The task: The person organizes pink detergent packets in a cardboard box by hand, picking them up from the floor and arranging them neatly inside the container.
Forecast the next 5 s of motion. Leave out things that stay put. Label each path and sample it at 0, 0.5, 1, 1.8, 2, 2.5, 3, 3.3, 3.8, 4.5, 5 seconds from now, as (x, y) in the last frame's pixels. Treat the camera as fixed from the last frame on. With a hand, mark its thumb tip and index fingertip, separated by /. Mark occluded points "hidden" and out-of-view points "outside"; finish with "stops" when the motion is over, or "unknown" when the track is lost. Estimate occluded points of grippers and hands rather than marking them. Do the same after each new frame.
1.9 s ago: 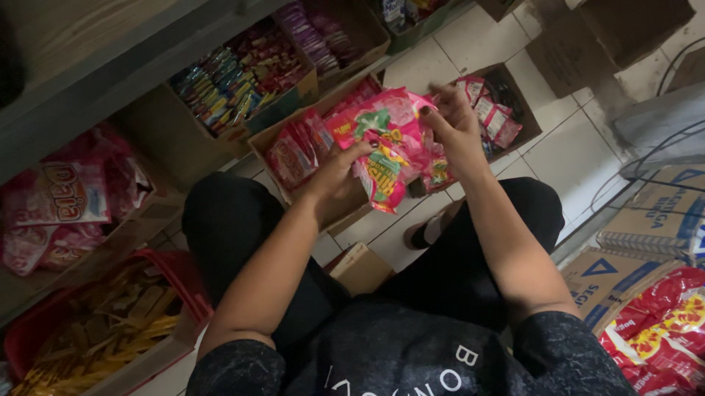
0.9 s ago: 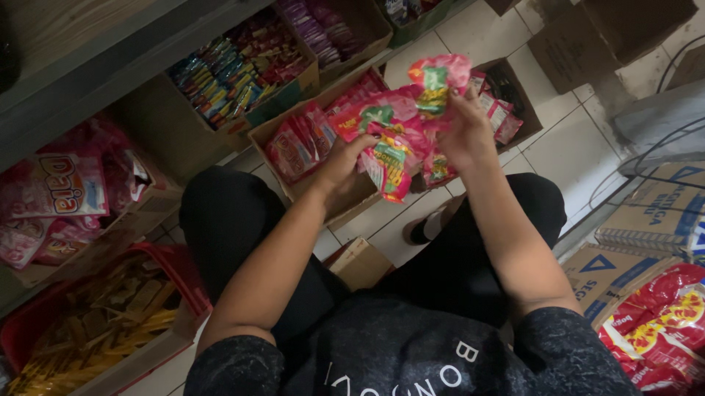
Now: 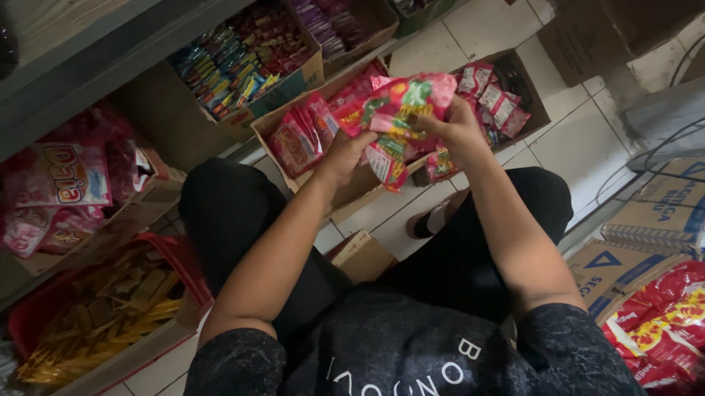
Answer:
bunch of pink Rinso detergent packets: (397, 119) (416, 109) (444, 91) (432, 116) (454, 94) (395, 137) (402, 117) (427, 121) (407, 128) (400, 129) (392, 128)
left hand: (376, 133)/(378, 122) (383, 131)/(382, 101) (379, 122)/(381, 98) (375, 132)/(384, 108) (360, 107)/(364, 93) (353, 99)/(357, 86) (356, 95)/(371, 88) (381, 121)/(379, 116) (337, 91)/(363, 96) (358, 109)/(376, 108) (356, 112)/(367, 109)
right hand: (419, 120)/(419, 100) (446, 100)/(445, 78) (502, 65)/(493, 49) (465, 90)/(468, 72) (496, 78)/(482, 60) (406, 136)/(408, 106) (430, 117)/(429, 96) (453, 109)/(453, 90) (425, 110)/(428, 94) (418, 121)/(414, 101) (396, 130)/(402, 106)

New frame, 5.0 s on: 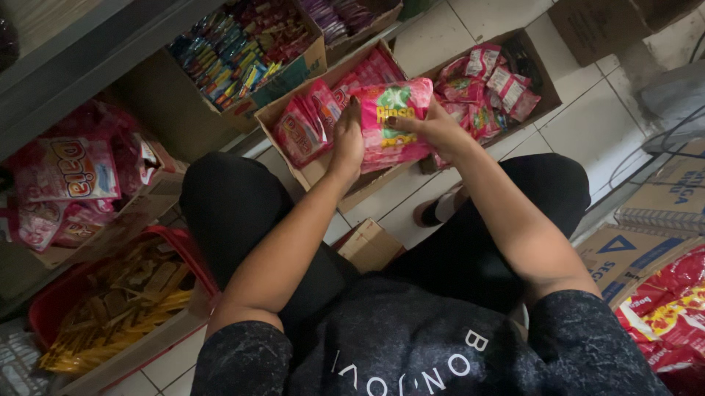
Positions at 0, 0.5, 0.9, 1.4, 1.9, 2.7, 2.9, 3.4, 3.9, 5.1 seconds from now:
bunch of pink Rinso detergent packets: (392, 121) (392, 121) (384, 116) (385, 113) (406, 88) (402, 121) (401, 128) (390, 138) (380, 130) (387, 125)
left hand: (355, 106)/(366, 103) (364, 102)/(364, 94) (368, 103)/(364, 93) (360, 99)/(363, 92) (382, 109)/(364, 79) (384, 127)/(378, 103) (379, 119)/(370, 102) (358, 96)/(366, 99) (333, 99)/(342, 102) (369, 102)/(361, 99)
right hand: (395, 123)/(401, 97) (395, 145)/(389, 110) (393, 140)/(398, 92) (393, 133)/(391, 104) (409, 117)/(410, 95) (423, 128)/(416, 81) (408, 133)/(412, 109) (390, 135)/(390, 106) (398, 129)/(397, 106) (398, 120)/(398, 89)

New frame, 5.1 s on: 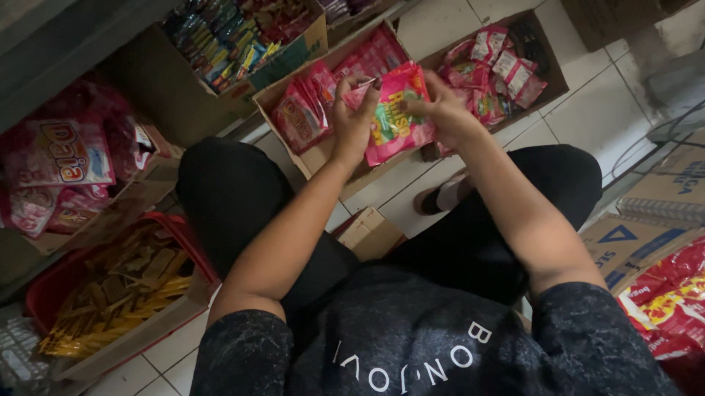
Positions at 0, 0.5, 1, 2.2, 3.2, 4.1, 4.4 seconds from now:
bunch of pink Rinso detergent packets: (394, 112) (394, 112) (390, 114) (396, 128) stops
left hand: (377, 87)/(369, 84) (373, 88)/(351, 71) (389, 113)/(370, 101) (388, 133)/(383, 124) (397, 92)/(425, 106) (452, 143)/(460, 103) (452, 146)/(456, 103)
right hand: (406, 107)/(407, 75) (395, 120)/(391, 104) (395, 121)/(401, 96) (406, 128)/(411, 121) (463, 110)/(481, 85) (460, 132)/(493, 116) (480, 97)/(509, 97)

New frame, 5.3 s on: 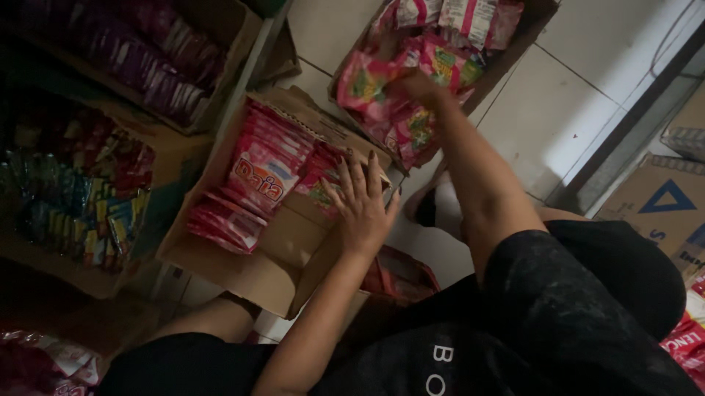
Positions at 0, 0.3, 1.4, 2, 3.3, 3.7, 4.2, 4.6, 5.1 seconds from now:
bunch of pink Rinso detergent packets: (380, 82) (378, 65) (357, 221) (336, 226) (316, 217) (342, 209) (336, 198) (346, 184) (335, 205)
left hand: (399, 190)/(371, 154) (401, 190)/(374, 154) (292, 237)/(301, 195) (306, 243)/(298, 212) (282, 256)/(286, 230) (303, 250)/(299, 231) (300, 229)/(304, 209) (274, 214)/(286, 203) (280, 241)/(296, 203)
right hand: (390, 95)/(393, 87) (374, 76)/(380, 61) (389, 229)/(364, 206) (371, 230)/(345, 203) (365, 214)/(351, 211) (389, 191)/(382, 182) (351, 182)/(343, 175) (391, 173)/(376, 154) (338, 177)/(331, 164)

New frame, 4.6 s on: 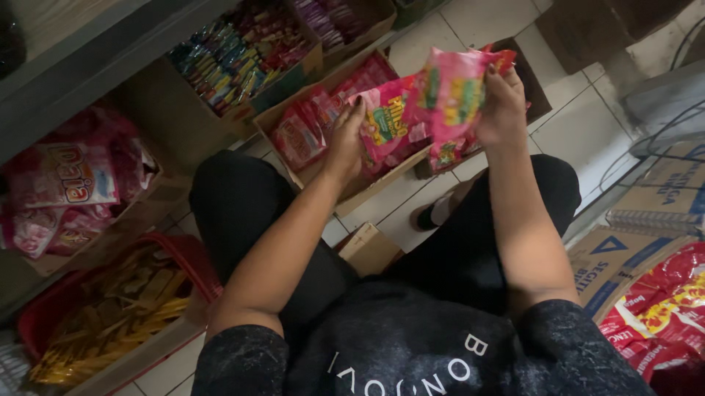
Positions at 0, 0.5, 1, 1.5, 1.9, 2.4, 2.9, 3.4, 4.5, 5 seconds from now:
bunch of pink Rinso detergent packets: (430, 101) (401, 125) (393, 120) (382, 129) (369, 154) (368, 164) (376, 166) (386, 152) (374, 142) (374, 142)
left hand: (359, 103)/(368, 105) (368, 107)/(382, 102) (381, 116)/(372, 97) (363, 117)/(341, 111) (358, 115)/(341, 107) (369, 123)/(348, 114) (377, 136)/(365, 129) (392, 164)/(383, 139) (432, 161)/(442, 122) (425, 155)/(439, 122)
right hand: (488, 77)/(487, 60) (420, 102)/(421, 91) (407, 109)/(414, 84) (387, 135)/(384, 118) (360, 156)/(365, 145) (363, 160)/(368, 149) (392, 158)/(391, 140) (429, 155)/(430, 132) (481, 131)/(494, 109) (438, 153)/(445, 120)

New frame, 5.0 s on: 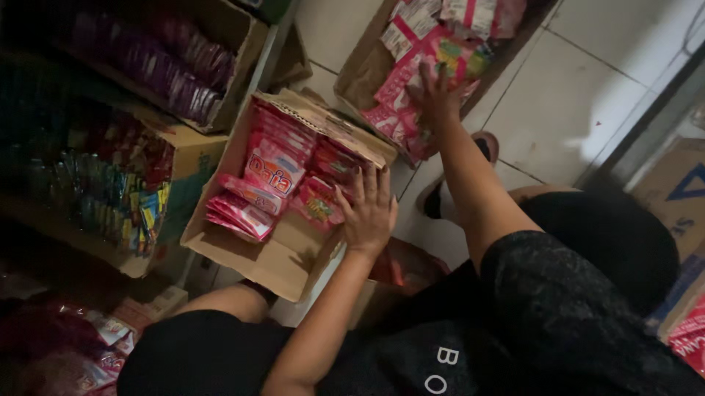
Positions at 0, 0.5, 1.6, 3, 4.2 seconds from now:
bunch of pink Rinso detergent packets: (416, 82) (411, 76) (312, 184) (314, 210) (257, 238)
left hand: (394, 196)/(384, 167) (394, 197)/(380, 164) (291, 230)/(291, 205) (285, 224)/(285, 197) (222, 259)/(220, 238)
right hand: (419, 126)/(406, 83) (422, 89)/(430, 77) (362, 158)/(359, 154) (337, 230)/(328, 196) (320, 186)/(318, 177)

